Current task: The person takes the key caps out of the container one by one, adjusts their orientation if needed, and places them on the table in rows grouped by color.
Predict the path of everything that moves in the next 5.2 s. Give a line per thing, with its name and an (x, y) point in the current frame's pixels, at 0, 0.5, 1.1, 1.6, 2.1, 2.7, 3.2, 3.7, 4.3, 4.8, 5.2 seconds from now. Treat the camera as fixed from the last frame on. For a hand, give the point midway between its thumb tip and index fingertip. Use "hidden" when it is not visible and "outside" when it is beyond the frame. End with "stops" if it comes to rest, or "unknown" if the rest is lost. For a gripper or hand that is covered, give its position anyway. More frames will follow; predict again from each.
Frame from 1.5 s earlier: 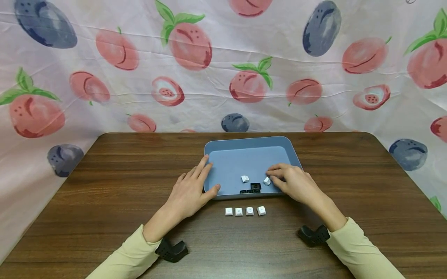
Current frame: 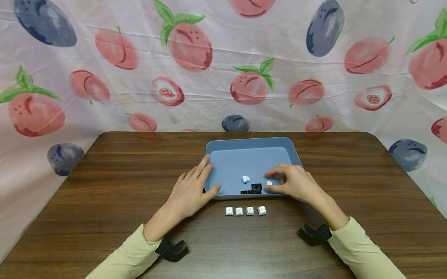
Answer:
white key cap: (269, 184) (270, 182) (273, 180) (274, 198) (278, 205) (275, 210) stops
right hand: (256, 182) (259, 183) (263, 181) (265, 200) (270, 207) (264, 212) (263, 212) (268, 199) (259, 184) (247, 182) (239, 184)

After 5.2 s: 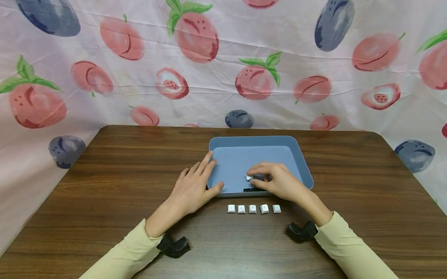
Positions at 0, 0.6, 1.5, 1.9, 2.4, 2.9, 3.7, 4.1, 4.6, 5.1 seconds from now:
white key cap: (249, 177) (252, 180) (253, 175) (255, 174) (264, 170) (284, 187) (294, 205) (292, 210) stops
right hand: (240, 178) (242, 180) (244, 176) (245, 174) (256, 172) (276, 189) (288, 207) (284, 211) (286, 208) (282, 195)

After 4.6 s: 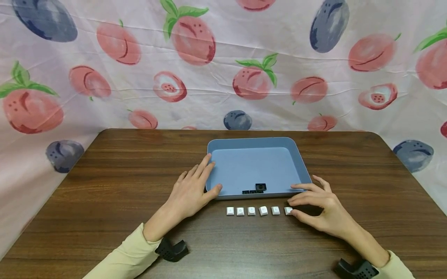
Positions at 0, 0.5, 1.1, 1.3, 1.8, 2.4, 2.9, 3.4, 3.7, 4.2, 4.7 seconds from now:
black key cap: (252, 191) (252, 191) (252, 191) (252, 191) (252, 191) (255, 180) (256, 178) stops
black key cap: (261, 186) (261, 186) (261, 186) (261, 186) (261, 186) (255, 173) (255, 171) (257, 169) (257, 166) stops
right hand: (282, 208) (278, 196) (257, 181) (254, 182) (245, 184) (245, 181) (245, 181) (249, 178) stops

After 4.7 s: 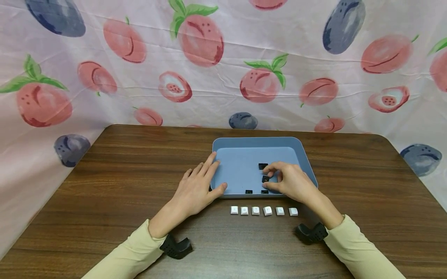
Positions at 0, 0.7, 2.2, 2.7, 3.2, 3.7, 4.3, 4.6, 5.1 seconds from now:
black key cap: (265, 179) (265, 178) (235, 218) (234, 228) stops
black key cap: (265, 191) (265, 191) (265, 191) (265, 191) (265, 191) (265, 191) (267, 189) (270, 180) (271, 181)
right hand: (254, 180) (256, 179) (228, 218) (225, 228) (226, 217) (255, 184) (257, 187) (260, 179) (260, 182)

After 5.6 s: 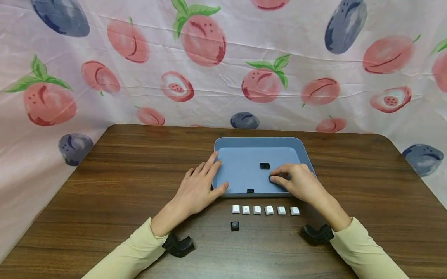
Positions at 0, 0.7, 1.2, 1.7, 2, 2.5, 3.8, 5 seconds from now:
black key cap: (272, 178) (271, 178) (272, 179) (271, 178) (270, 176) (258, 192) (246, 227) (246, 227)
right hand: (262, 177) (261, 178) (262, 181) (261, 179) (261, 178) (249, 193) (234, 228) (248, 186)

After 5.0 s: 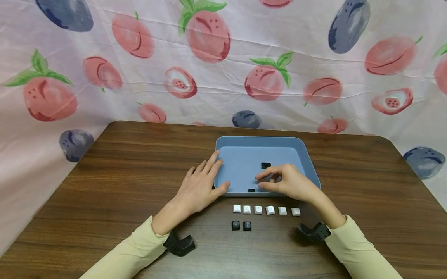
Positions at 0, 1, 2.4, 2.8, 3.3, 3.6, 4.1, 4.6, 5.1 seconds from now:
black key cap: (251, 190) (262, 177) (264, 178) (263, 177) (263, 174) (261, 176) (260, 185) (262, 207) (260, 221)
right hand: (250, 184) (254, 175) (253, 176) (254, 177) (253, 175) (251, 177) (250, 186) (252, 206) (249, 221)

